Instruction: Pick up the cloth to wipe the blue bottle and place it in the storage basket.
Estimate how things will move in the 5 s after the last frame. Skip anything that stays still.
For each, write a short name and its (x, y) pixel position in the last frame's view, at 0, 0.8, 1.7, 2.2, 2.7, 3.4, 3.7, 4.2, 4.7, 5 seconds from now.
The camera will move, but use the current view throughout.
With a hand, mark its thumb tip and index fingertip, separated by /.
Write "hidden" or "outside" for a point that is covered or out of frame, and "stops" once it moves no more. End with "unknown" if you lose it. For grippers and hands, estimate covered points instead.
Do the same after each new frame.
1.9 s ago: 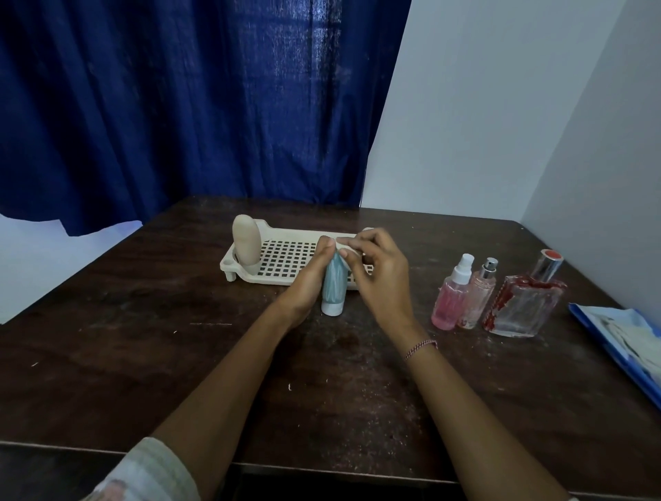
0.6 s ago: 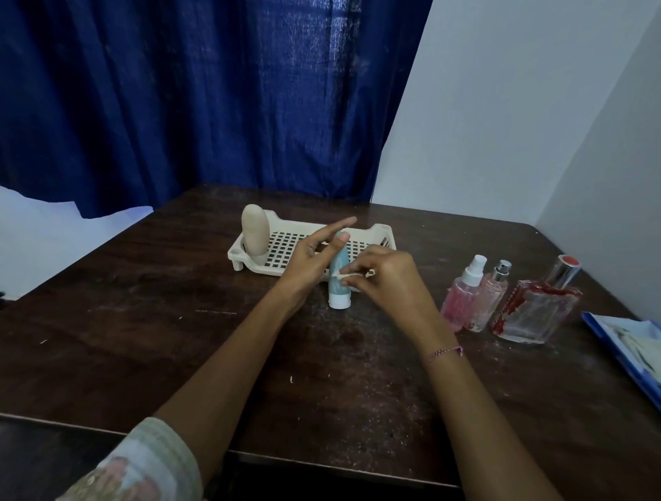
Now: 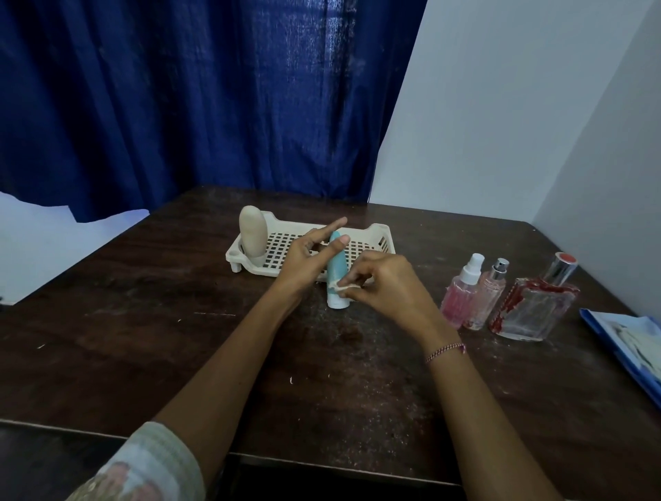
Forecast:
blue squeeze bottle with white cap: (338, 271) (327, 267) (328, 268) (332, 270) (333, 271) (325, 272) (321, 266) (319, 265) (321, 269) (318, 264)
small white wiping cloth: (344, 288) (346, 277) (329, 274) (352, 256) (353, 248) (346, 253) (325, 288) (324, 300) (336, 272) (323, 281)
left hand: (349, 237)/(349, 217) (317, 230)/(341, 228) (322, 231)/(348, 227) (332, 232)/(357, 230) (334, 231)/(359, 234) (333, 229)/(347, 238) (320, 226)/(334, 234) (338, 232)/(331, 235) (320, 220)/(343, 226) (309, 221)/(335, 225)
right hand: (341, 290)/(337, 278) (342, 278)/(342, 269) (325, 280)/(326, 266) (342, 256)/(347, 254) (352, 252)/(357, 248) (346, 254)/(350, 246) (324, 295)/(322, 283) (318, 302)/(317, 292) (332, 266)/(338, 260) (314, 287)/(314, 274)

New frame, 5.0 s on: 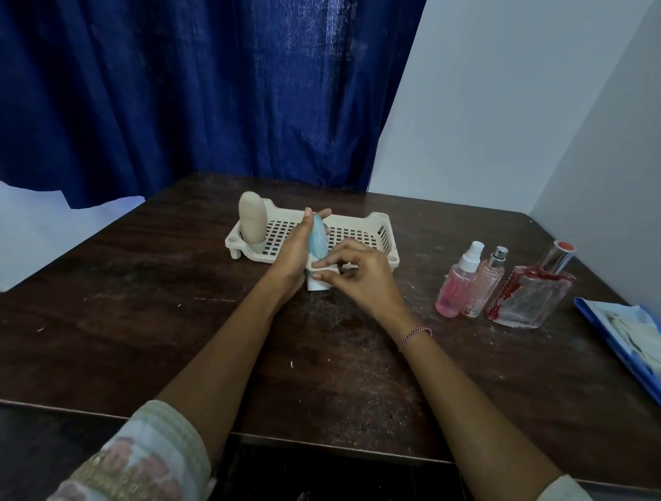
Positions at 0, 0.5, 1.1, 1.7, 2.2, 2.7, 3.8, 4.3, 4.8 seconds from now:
blue squeeze bottle with white cap: (318, 251) (317, 249) (318, 249) (317, 248) (322, 252) (327, 260) (330, 268) (319, 254) (315, 253)
small white wiping cloth: (323, 268) (322, 267) (320, 265) (317, 251) (334, 241) (340, 236) (345, 246) (330, 246) (327, 249)
left hand: (309, 207)/(336, 212) (306, 205)/(328, 206) (308, 205)/(334, 206) (307, 203)/(335, 203) (319, 204)/(351, 209) (325, 210)/(363, 222) (329, 206)/(352, 237) (318, 200)/(344, 207) (310, 199)/(344, 210)
right hand: (314, 273)/(314, 261) (314, 267)/(316, 258) (313, 267)/(314, 255) (325, 254)/(318, 241) (342, 244)/(337, 231) (345, 238)/(345, 226) (346, 232)/(344, 221) (331, 249)/(328, 236) (329, 255)/(325, 241)

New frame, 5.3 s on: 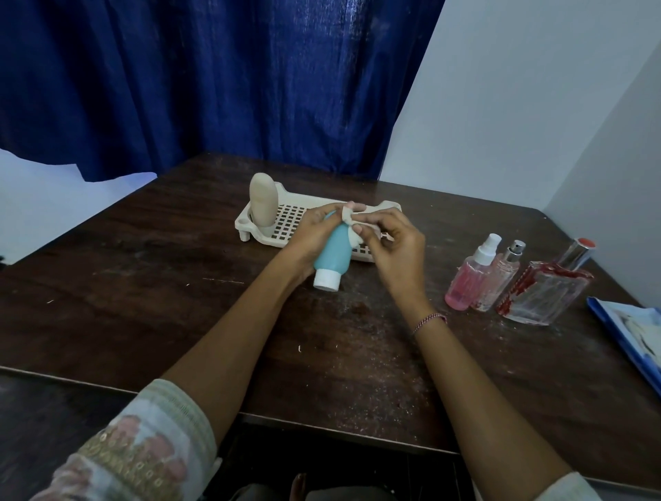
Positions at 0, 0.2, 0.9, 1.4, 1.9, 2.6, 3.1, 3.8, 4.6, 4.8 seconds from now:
blue squeeze bottle with white cap: (334, 250) (326, 242) (323, 216) (329, 216) (344, 247) (344, 234) (320, 215) (311, 216) (337, 224) (333, 221)
small white wiping cloth: (353, 225) (338, 229) (330, 238) (330, 231) (351, 225) (370, 208) (327, 229) (331, 232) (355, 209) (351, 212)
left hand: (351, 208)/(364, 209) (334, 189)/(348, 202) (308, 182)/(333, 196) (316, 183)/(354, 197) (347, 199)/(368, 227) (357, 204)/(357, 215) (310, 188)/(318, 204) (299, 201)/(321, 214) (336, 203)/(351, 210) (331, 197)/(346, 214)
right hand: (356, 225)/(356, 214) (340, 233)/(338, 222) (333, 244)/(329, 231) (336, 235)/(335, 221) (347, 227)/(349, 219) (367, 215)/(368, 209) (329, 237)/(327, 221) (330, 238)/(325, 223) (353, 213)/(352, 201) (349, 216)/(347, 209)

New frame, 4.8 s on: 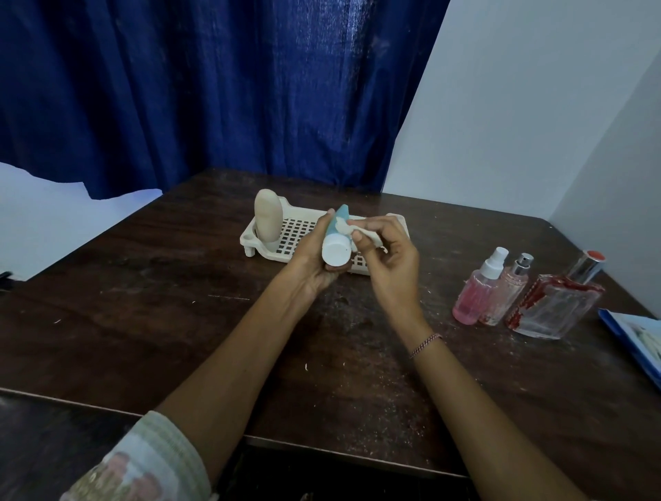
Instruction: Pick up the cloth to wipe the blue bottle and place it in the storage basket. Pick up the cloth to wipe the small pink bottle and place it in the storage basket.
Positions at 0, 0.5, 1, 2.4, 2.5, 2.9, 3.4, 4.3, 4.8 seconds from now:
blue squeeze bottle with white cap: (338, 236) (316, 219) (341, 236) (290, 225) stops
small white wiping cloth: (358, 231) (337, 251) (361, 300) (365, 296) stops
small pink spray bottle with white nozzle: (478, 291) (478, 291) (478, 291) (478, 291) (478, 291) (478, 291) (478, 291) (436, 265) (371, 263)
left hand: (336, 212)/(351, 229) (295, 200)/(314, 212) (336, 206)/(330, 215) (280, 234)/(280, 235) (278, 235)/(279, 234) (284, 230)/(284, 232) (420, 231)/(423, 224) (453, 232)/(445, 220) (382, 235)/(380, 221)
right hand: (354, 231)/(353, 225) (342, 248)/(346, 244) (353, 305)/(355, 300) (285, 240)/(304, 228) (286, 241)/(305, 228) (312, 244)/(323, 211) (449, 239)/(436, 217) (454, 225)/(452, 211) (378, 260)/(382, 259)

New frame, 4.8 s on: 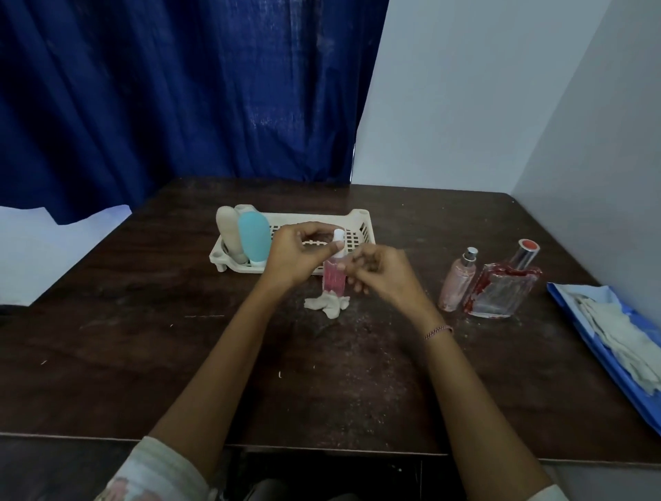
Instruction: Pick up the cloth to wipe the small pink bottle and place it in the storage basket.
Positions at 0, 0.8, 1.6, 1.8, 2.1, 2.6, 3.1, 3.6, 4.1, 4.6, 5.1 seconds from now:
small white wiping cloth: (328, 304) (330, 260) (326, 279) (325, 313) (321, 279) (321, 283) (330, 277) (317, 298) (328, 275) (316, 298) (312, 315)
small pink spray bottle with white nozzle: (335, 268) (330, 279) (331, 282) (327, 268) (330, 279) (327, 276) (329, 275) (322, 271) (326, 278) (321, 273) (317, 271)
left hand: (340, 243)/(338, 229) (334, 245)/(336, 233) (337, 241)/(328, 234) (331, 239)/(322, 232) (334, 239)/(328, 231) (328, 239)/(327, 228) (327, 241)/(330, 227) (321, 239)/(336, 229) (336, 237)/(350, 237) (326, 235)/(343, 231) (322, 233)/(339, 226)
right hand: (338, 268)/(342, 266) (348, 261)/(339, 249) (325, 276)/(323, 265) (324, 314)/(318, 303) (331, 276)/(322, 262) (329, 280)/(319, 270) (346, 265)/(337, 255) (319, 297)/(316, 280) (332, 267)/(330, 253) (322, 293)/(320, 279) (319, 314)/(314, 299)

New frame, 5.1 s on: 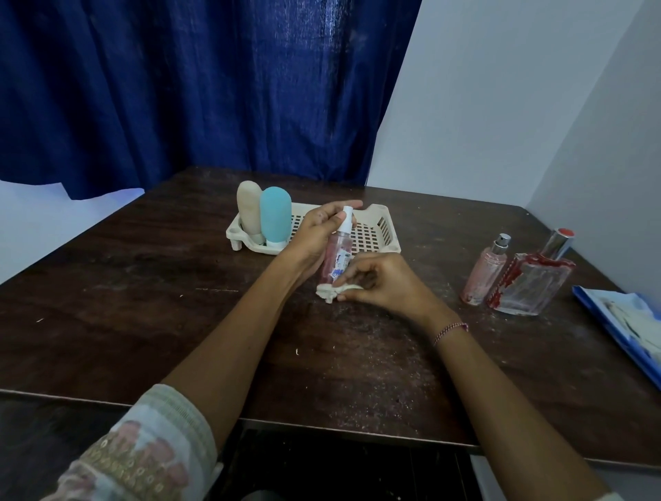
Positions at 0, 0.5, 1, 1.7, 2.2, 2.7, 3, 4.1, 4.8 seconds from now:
small white wiping cloth: (334, 291) (349, 248) (334, 286) (335, 289) (355, 246) (337, 290) (358, 244) (337, 267) (339, 271)
small pink spray bottle with white nozzle: (338, 253) (342, 259) (337, 250) (337, 253) (342, 262) (337, 254) (346, 265) (332, 260) (330, 257)
left hand: (345, 214)/(364, 206) (350, 214)/(369, 204) (342, 211)/(362, 203) (350, 211)/(362, 202) (356, 214)/(370, 204) (345, 208)/(358, 205) (361, 216)/(374, 211) (345, 211)/(356, 203) (337, 202)/(344, 216)
right hand: (339, 295)/(334, 279) (359, 245)/(354, 232) (338, 289)/(332, 271) (337, 292)/(332, 276) (361, 246)/(357, 232) (341, 288)/(338, 274) (359, 241)/(360, 230) (338, 271)/(340, 259) (340, 274)/(339, 260)

